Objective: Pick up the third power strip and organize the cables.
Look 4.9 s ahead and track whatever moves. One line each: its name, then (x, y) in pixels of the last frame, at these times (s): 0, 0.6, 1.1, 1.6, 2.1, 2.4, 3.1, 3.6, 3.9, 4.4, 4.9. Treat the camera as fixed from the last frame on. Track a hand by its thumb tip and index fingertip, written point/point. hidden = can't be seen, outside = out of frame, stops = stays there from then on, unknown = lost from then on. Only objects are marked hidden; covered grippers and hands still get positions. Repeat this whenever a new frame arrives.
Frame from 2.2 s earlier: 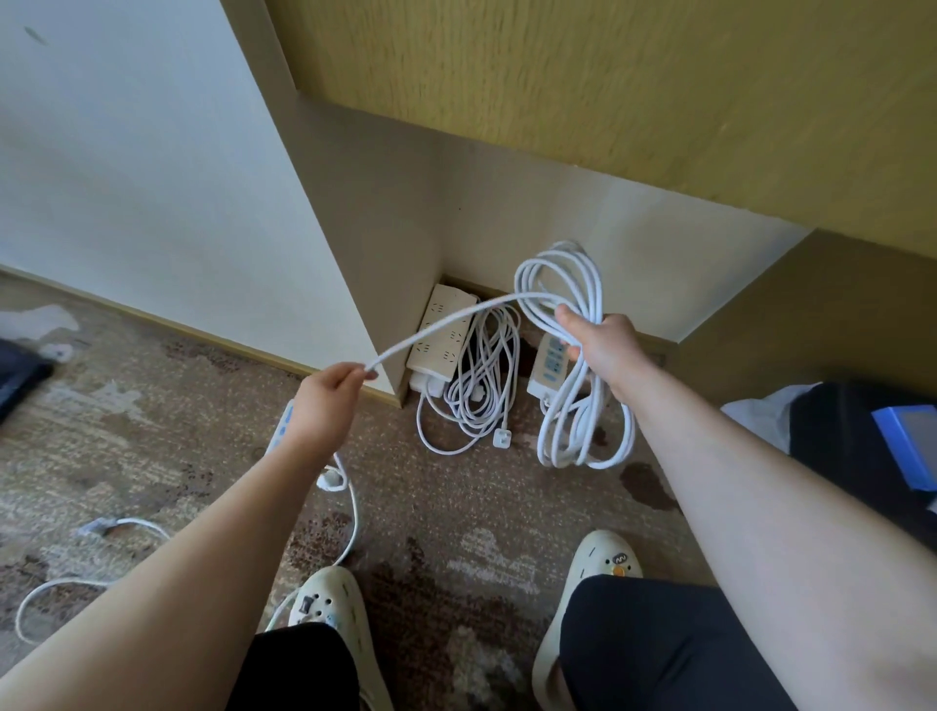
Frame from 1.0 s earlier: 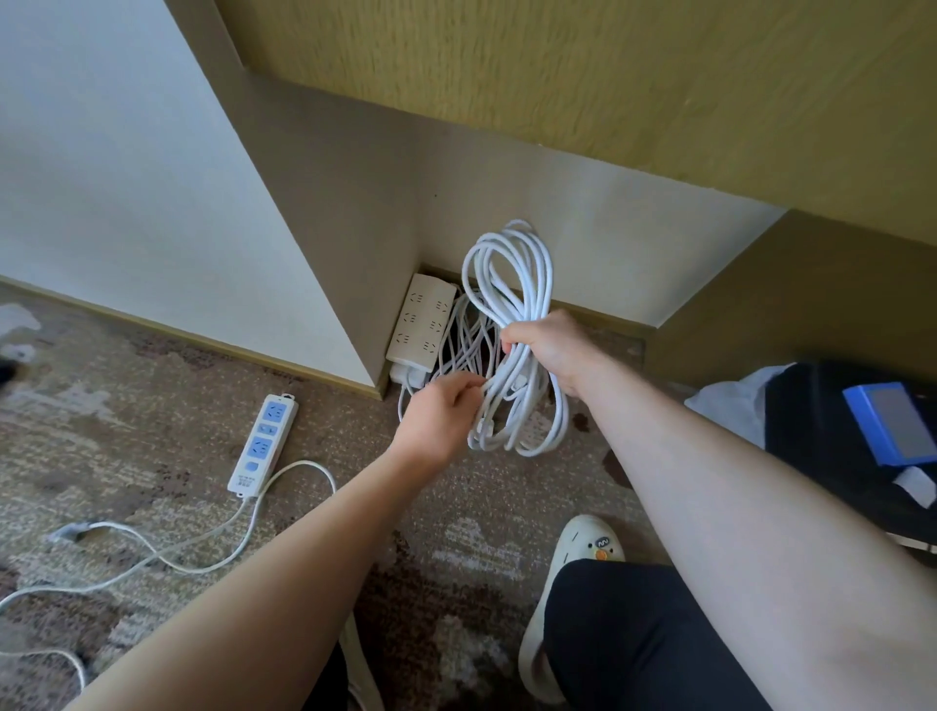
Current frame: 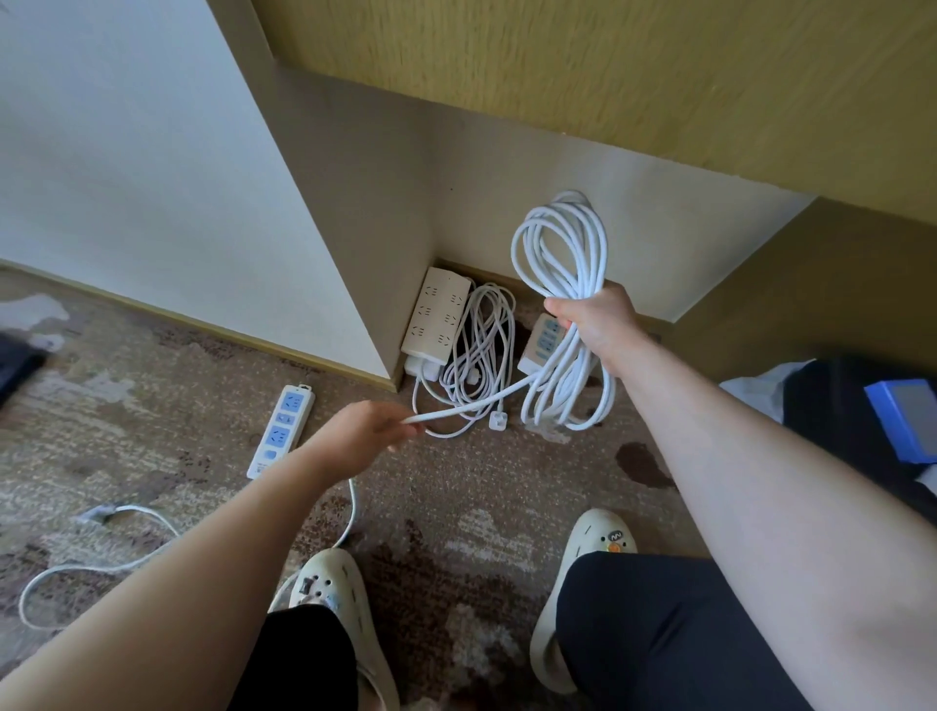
white power strip with blue sockets: (543, 343) (543, 343) (543, 343) (543, 343) (543, 343) (543, 343) (543, 343) (543, 343) (543, 343) (522, 363) (539, 356)
long coiled white cable: (568, 311) (518, 359) (507, 360) (513, 354) (498, 374) (489, 362) (500, 360) (502, 373) (496, 394) (465, 401) (465, 399)
left hand: (411, 429)/(413, 443) (488, 401)/(484, 406) (479, 348)/(469, 353) (456, 323)/(443, 329) (514, 294)/(495, 318) (491, 311)/(483, 331) (523, 310)/(510, 327) (505, 347)/(507, 352) (511, 366)/(494, 364) (475, 359)/(447, 356) (471, 366)/(445, 352)
right hand: (546, 300)/(559, 305) (501, 373)/(520, 368) (485, 367)/(492, 367) (502, 363)/(512, 348) (490, 396)/(476, 387) (482, 393)/(480, 382) (499, 386)/(495, 352) (498, 405)/(518, 402) (485, 416)/(506, 416) (524, 377)/(547, 354) (539, 389)/(562, 359)

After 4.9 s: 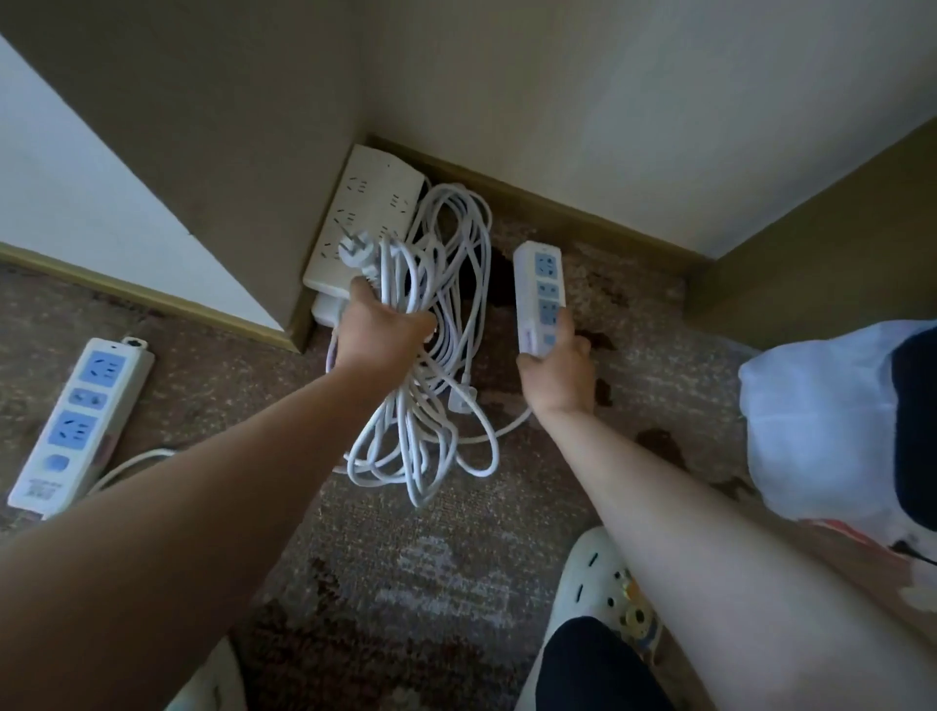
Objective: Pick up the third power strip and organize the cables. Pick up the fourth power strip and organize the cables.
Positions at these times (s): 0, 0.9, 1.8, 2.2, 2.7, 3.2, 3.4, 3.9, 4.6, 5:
white power strip with blue sockets: (540, 298) (568, 282) (559, 281) stops
long coiled white cable: (410, 367) (459, 289) (459, 300) (437, 295) stops
white power strip with blue sockets and switch: (80, 425) (80, 425) (80, 425) (80, 425) (75, 425) (79, 444) outside hidden hidden hidden
white power cord with plug: (135, 460) (135, 460) (135, 460) (135, 460) outside outside outside hidden hidden hidden
left hand: (420, 314)/(376, 288) (501, 370)/(461, 264) (462, 340)/(447, 281) (170, 455)/(181, 404) (83, 514)/(27, 503) outside outside unknown
right hand: (524, 352)/(560, 307) (527, 337)/(546, 309) (522, 365)/(531, 319) (309, 412)/(295, 412) (95, 455)/(5, 425) (78, 504)/(46, 421) outside unknown

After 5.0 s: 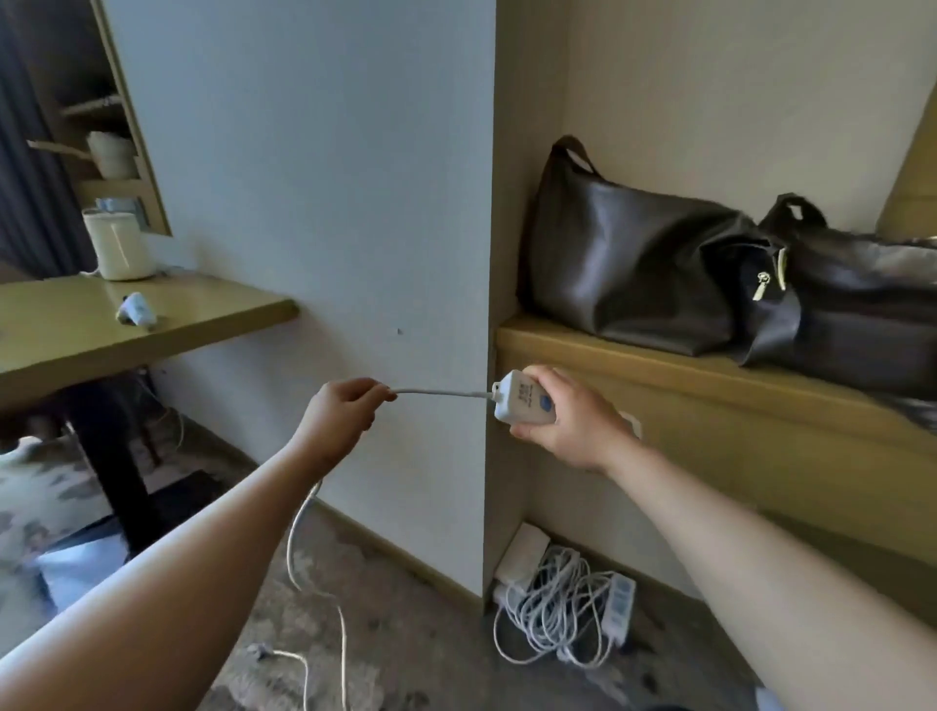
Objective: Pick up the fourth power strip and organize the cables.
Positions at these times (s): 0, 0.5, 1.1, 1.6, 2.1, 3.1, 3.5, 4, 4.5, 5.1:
white power strip with blue sockets and switch: (545, 403) (556, 531) (553, 552) (560, 549) (562, 532) stops
white power cord with plug: (310, 498) (422, 601) (459, 617) (469, 618) (480, 623) (468, 616) (467, 579) (529, 579) (530, 598) (528, 619)
left hand: (384, 386)/(397, 401) (465, 581)/(463, 590) (524, 629)/(518, 640) (524, 634)/(526, 644) (536, 631)/(541, 636) (499, 572)/(498, 584) (466, 576)/(473, 586) (530, 592)/(522, 606) (539, 606)/(541, 622) (530, 607)/(536, 621)
right hand: (509, 427)/(518, 381) (559, 589)/(542, 552) (588, 612)/(561, 591) (591, 624)/(570, 597) (569, 647)/(563, 642) (535, 582)/(535, 601) (542, 566)/(541, 584) (554, 563)/(537, 577) (546, 573)/(541, 583) (553, 568)/(548, 579)

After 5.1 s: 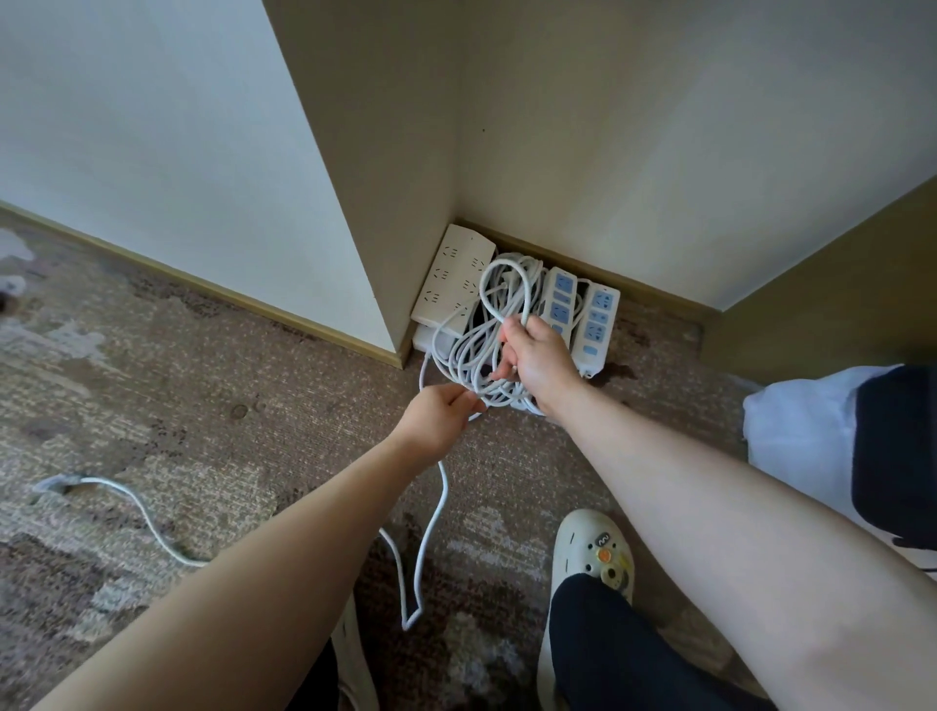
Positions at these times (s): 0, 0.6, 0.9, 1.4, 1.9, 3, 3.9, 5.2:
white power cord with plug: (468, 410) (460, 405) (472, 417) (496, 414) (509, 363) (497, 319) (520, 335) (544, 340)
left hand: (471, 391)/(483, 415) (419, 418)/(413, 440) (443, 422)/(440, 440) (459, 396)/(454, 411) (496, 354)/(473, 381) (376, 362)/(389, 377) (492, 356)/(500, 372) (436, 416)/(435, 435)
right hand: (509, 318)/(500, 340) (535, 297)/(526, 317) (520, 299)/(515, 321) (510, 306)/(507, 331) (497, 321)/(493, 340) (537, 306)/(556, 347) (514, 292)/(516, 335) (550, 278)/(545, 303)

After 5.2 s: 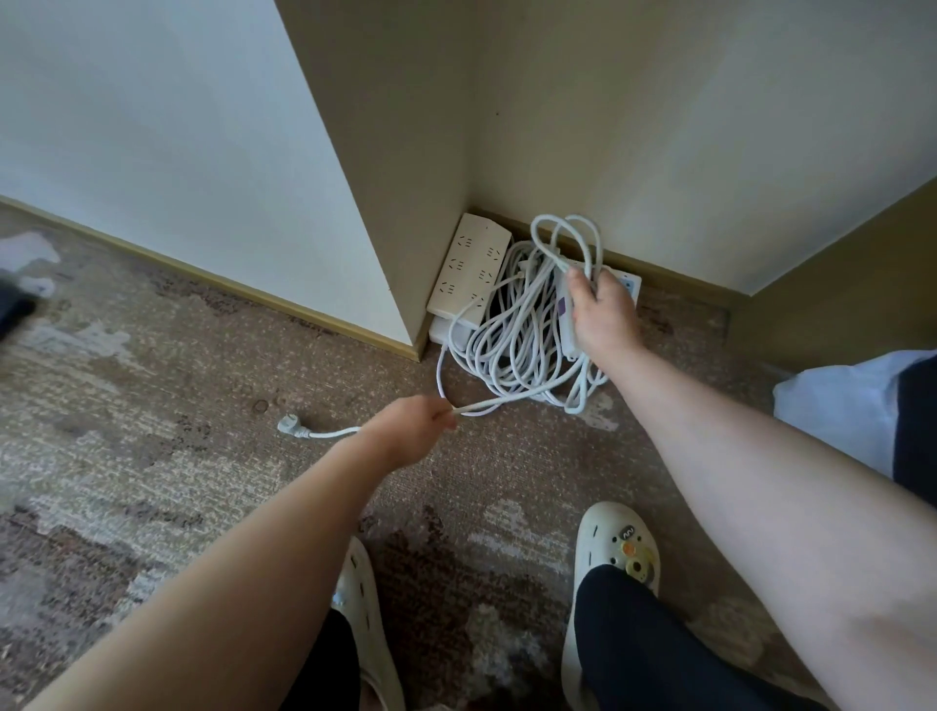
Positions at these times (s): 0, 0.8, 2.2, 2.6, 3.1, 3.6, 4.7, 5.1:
white power strip with blue sockets and switch: (568, 315) (568, 315) (568, 315) (568, 315) (568, 315) (568, 315) (568, 315) (562, 296)
white power cord with plug: (564, 330) (548, 341) (532, 311) (577, 305) (524, 333) (515, 321) (487, 317) (491, 318)
left hand: (454, 409)/(454, 428) (506, 364)/(504, 390) (430, 313)/(445, 335) (433, 384)/(430, 403) (496, 331)/(510, 349) (505, 330)/(522, 348) (504, 328)/(497, 347) (499, 328)/(494, 342)
right hand: (569, 265)/(564, 291) (516, 298)/(526, 313) (517, 297)/(536, 328) (583, 258)/(575, 289) (532, 298)/(530, 318) (522, 307)/(507, 312) (587, 339)/(594, 328) (560, 333)/(594, 301)

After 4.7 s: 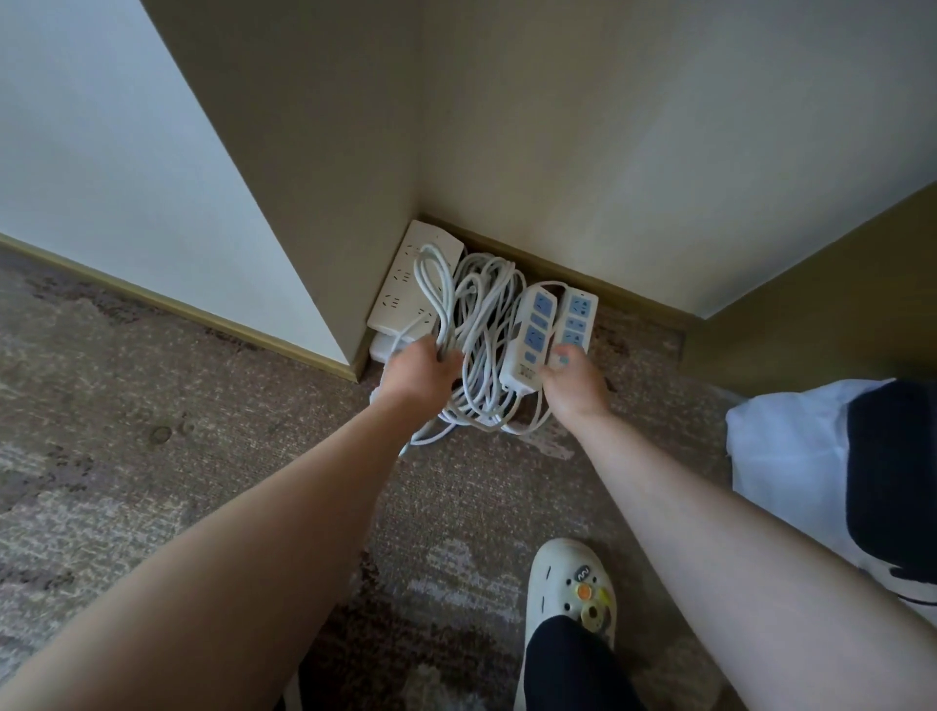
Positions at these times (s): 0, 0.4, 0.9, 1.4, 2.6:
white power strip with blue sockets and switch: (529, 339) (528, 333) (535, 334) (534, 344) (546, 328)
white power cord with plug: (432, 337) (438, 337) (500, 307) (498, 322) (487, 322)
left hand: (451, 350)/(443, 372) (447, 349)/(440, 364) (477, 331)/(479, 305) (469, 356)/(525, 309) (449, 376)/(453, 342)
right hand: (542, 363)/(550, 351) (513, 355)/(550, 320) (521, 363)/(544, 333) (524, 373)/(545, 335) (566, 362)/(572, 314)

